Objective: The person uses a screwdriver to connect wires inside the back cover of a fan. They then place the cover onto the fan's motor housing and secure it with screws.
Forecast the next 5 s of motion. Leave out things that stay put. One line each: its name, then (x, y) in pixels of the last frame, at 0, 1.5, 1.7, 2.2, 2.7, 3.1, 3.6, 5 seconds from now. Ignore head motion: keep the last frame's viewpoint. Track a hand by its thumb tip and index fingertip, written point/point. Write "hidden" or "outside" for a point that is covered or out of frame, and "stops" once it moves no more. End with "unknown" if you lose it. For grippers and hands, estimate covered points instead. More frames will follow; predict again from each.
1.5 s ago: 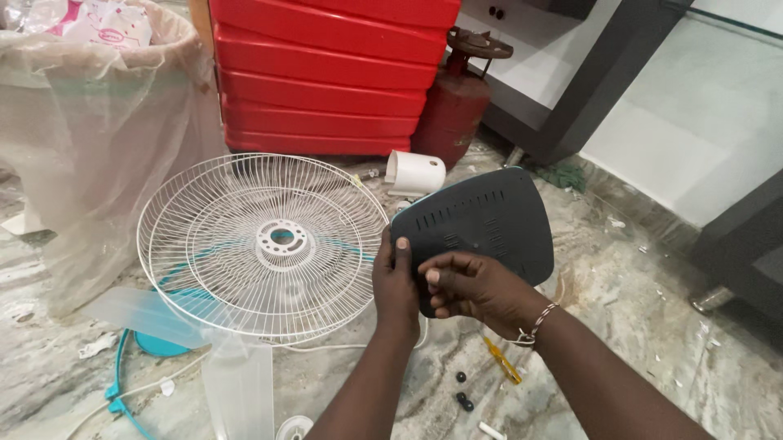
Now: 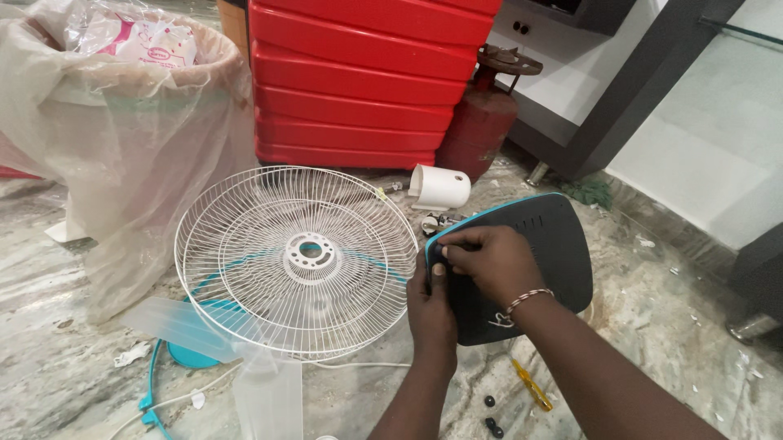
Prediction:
right hand: (445, 252)/(443, 244) (445, 250)/(448, 250) (452, 255)/(451, 251) (453, 253)/(452, 249) (456, 264)/(457, 257) (477, 264)/(472, 255) (466, 257)/(458, 253) (451, 257)/(448, 248)

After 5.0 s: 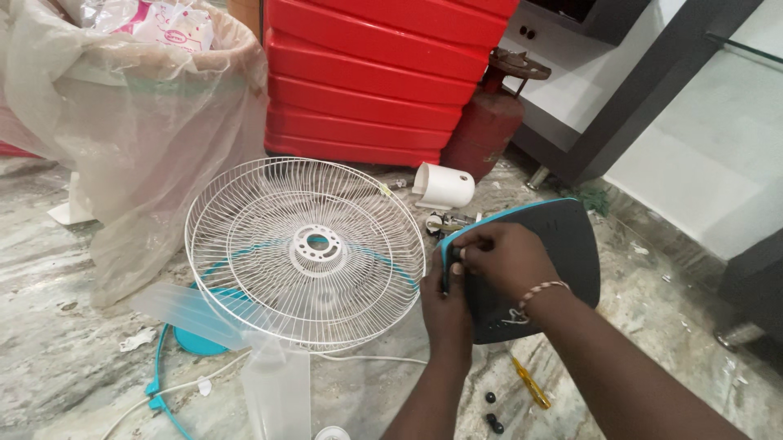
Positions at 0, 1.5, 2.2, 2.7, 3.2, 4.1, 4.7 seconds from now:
yellow screwdriver: (529, 381) (529, 381) (529, 381) (525, 385) (518, 391) (506, 266) (496, 258)
left hand: (456, 263)/(443, 249) (452, 253)/(453, 246) (450, 244)/(444, 249) (462, 255)/(454, 256) (460, 252)/(468, 247) (457, 246)/(461, 243) (457, 250)/(468, 247)
right hand: (463, 253)/(459, 245) (465, 249)/(466, 244) (484, 293)/(480, 288) (531, 396)/(536, 376) (525, 407)/(535, 391) (515, 276)/(514, 266) (509, 263)/(516, 276)

